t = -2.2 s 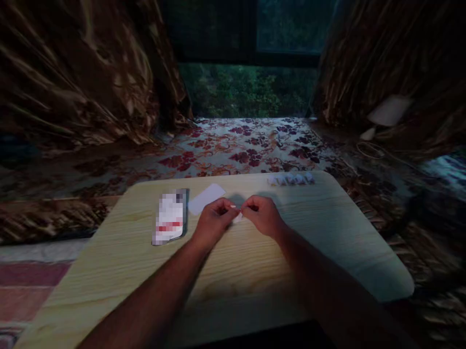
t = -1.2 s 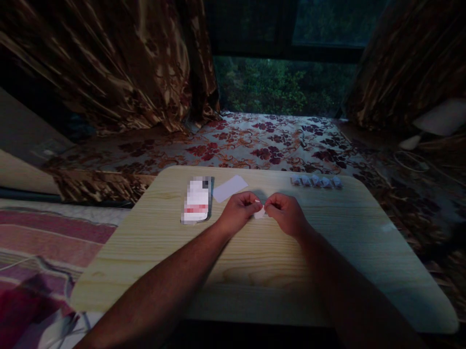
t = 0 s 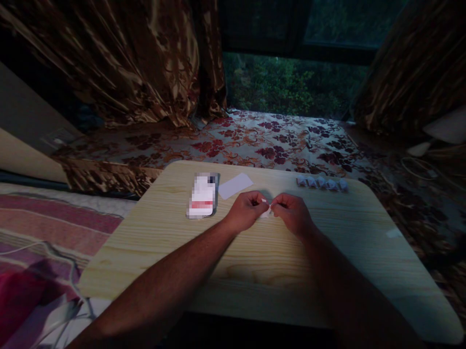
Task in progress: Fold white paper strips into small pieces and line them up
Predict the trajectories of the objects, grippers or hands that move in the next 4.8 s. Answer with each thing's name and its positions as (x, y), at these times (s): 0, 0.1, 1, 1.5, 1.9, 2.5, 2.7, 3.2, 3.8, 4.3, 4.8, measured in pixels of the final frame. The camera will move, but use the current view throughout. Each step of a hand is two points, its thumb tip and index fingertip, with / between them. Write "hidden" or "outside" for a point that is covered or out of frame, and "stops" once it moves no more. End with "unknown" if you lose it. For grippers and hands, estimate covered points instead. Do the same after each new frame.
small folded white paper piece: (266, 209) (266, 209) (266, 203) (267, 197) (266, 201) (266, 196) (265, 196) (269, 198) (267, 194) (270, 189) (298, 177)
left hand: (270, 205)/(267, 207) (270, 206)/(267, 208) (267, 198)/(266, 196) (262, 196)/(261, 191) (265, 198)/(258, 185) (269, 202)/(266, 194) (266, 198)/(262, 194) (270, 204)/(269, 191) (265, 196)/(260, 190) (263, 196)/(261, 184) (274, 217)/(279, 203)
right hand: (272, 207)/(271, 209) (272, 207)/(271, 209) (273, 201)/(273, 204) (273, 202)/(275, 191) (274, 206)/(270, 200) (272, 205)/(273, 200) (270, 203)/(274, 195) (271, 201)/(273, 206) (267, 203)/(272, 193) (272, 200)/(276, 191) (295, 186)/(300, 180)

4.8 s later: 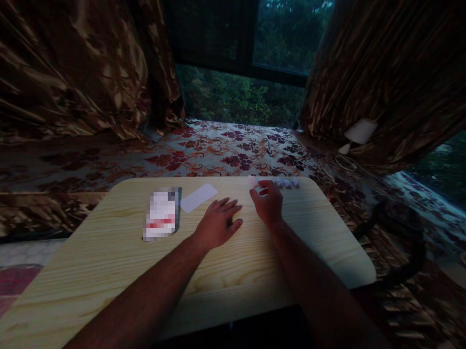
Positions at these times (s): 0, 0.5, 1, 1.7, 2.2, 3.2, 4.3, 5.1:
small folded white paper piece: (253, 182) (293, 181) (306, 182) (305, 182) (306, 182) (302, 184) stops
white paper strip: (198, 198) (198, 198) (198, 198) (198, 198) (198, 198) (198, 198) (208, 197) (207, 197)
left hand: (240, 222)/(244, 208) (240, 222)/(244, 207) (240, 221)/(243, 207) (240, 221)/(243, 206) (240, 221)/(243, 207) (227, 207)/(227, 211) (210, 205)/(208, 204) (205, 201)/(204, 203)
right hand: (255, 190)/(259, 184) (289, 183)/(293, 182) (307, 185)/(309, 185) (306, 185)/(308, 185) (306, 184)/(309, 183) (257, 192)/(251, 197) (255, 203)/(249, 199) (255, 203)/(249, 200)

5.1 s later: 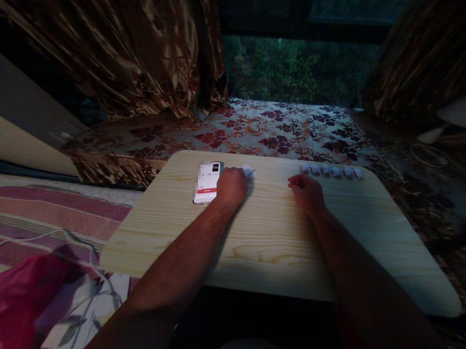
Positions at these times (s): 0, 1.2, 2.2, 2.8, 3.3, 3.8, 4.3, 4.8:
white paper strip: (246, 173) (261, 174) (276, 194) (276, 197) (273, 196) (276, 191) (275, 196) (275, 195)
left hand: (244, 176)/(243, 179) (254, 168)/(251, 162) (270, 181)/(269, 179) (271, 183)/(269, 180) (270, 182)/(271, 179) (280, 188)/(276, 180) stops
right hand: (295, 186)/(289, 182) (296, 179)/(290, 176) (287, 182)/(287, 186) (282, 187)/(280, 185) (277, 191)/(277, 186) (281, 187)/(281, 181) (279, 189)/(280, 185) (278, 191)/(279, 185)

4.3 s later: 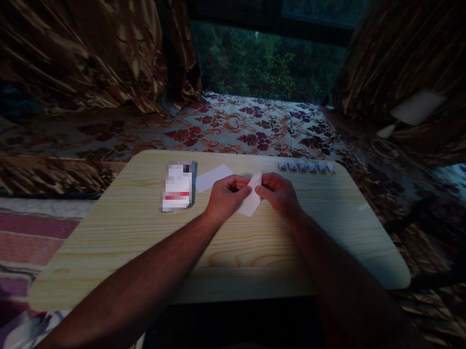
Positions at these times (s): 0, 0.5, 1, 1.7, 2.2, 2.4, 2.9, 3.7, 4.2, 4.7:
right hand: (255, 189)/(256, 185) (254, 192)/(255, 185) (255, 191)/(257, 185) (253, 191)/(255, 186) (257, 185)/(259, 188) (257, 185)/(260, 188) (258, 185)/(260, 188) (262, 181)/(263, 186) stops

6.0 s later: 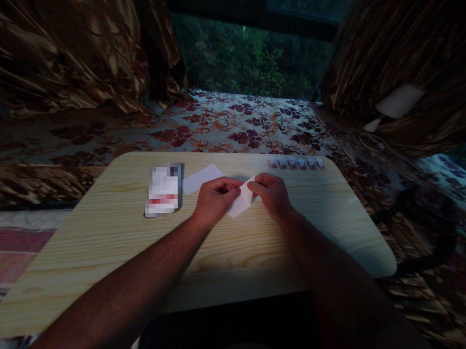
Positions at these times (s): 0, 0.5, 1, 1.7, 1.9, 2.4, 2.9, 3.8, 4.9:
left hand: (242, 190)/(242, 185) (241, 193)/(244, 183) (244, 191)/(241, 196) (244, 193)/(241, 199) (245, 193)/(241, 198) (246, 194)/(241, 200) (242, 191)/(239, 197) (240, 188)/(237, 194) (234, 183)/(232, 189)
right hand: (249, 185)/(253, 191) (250, 184)/(255, 190) (247, 186)/(253, 194) (249, 184)/(251, 190) (250, 183)/(251, 189) (252, 182)/(253, 191) (248, 184)/(249, 193) (243, 189)/(246, 197) (243, 194)/(244, 201)

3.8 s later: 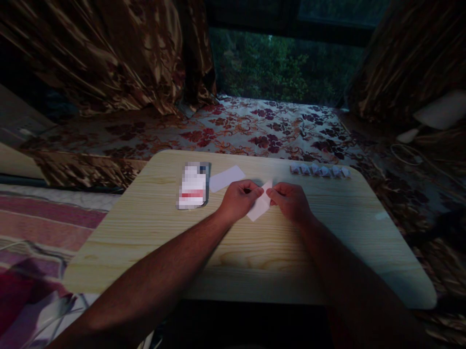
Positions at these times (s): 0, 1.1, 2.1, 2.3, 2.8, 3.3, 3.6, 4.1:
white paper strip: (261, 203) (257, 198) (257, 195) (258, 197) (259, 203) (257, 209) stops
left hand: (265, 190)/(261, 196) (260, 185)/(256, 191) (257, 181)/(253, 187) (258, 183)/(256, 188) (266, 188)/(264, 185) (268, 195)/(262, 194) (267, 193)/(259, 196) (264, 190)/(261, 194)
right hand: (268, 191)/(270, 200) (267, 196)/(267, 203) (268, 196)/(271, 203) (267, 194)/(269, 202) (267, 197)/(271, 207) (264, 201)/(267, 210) stops

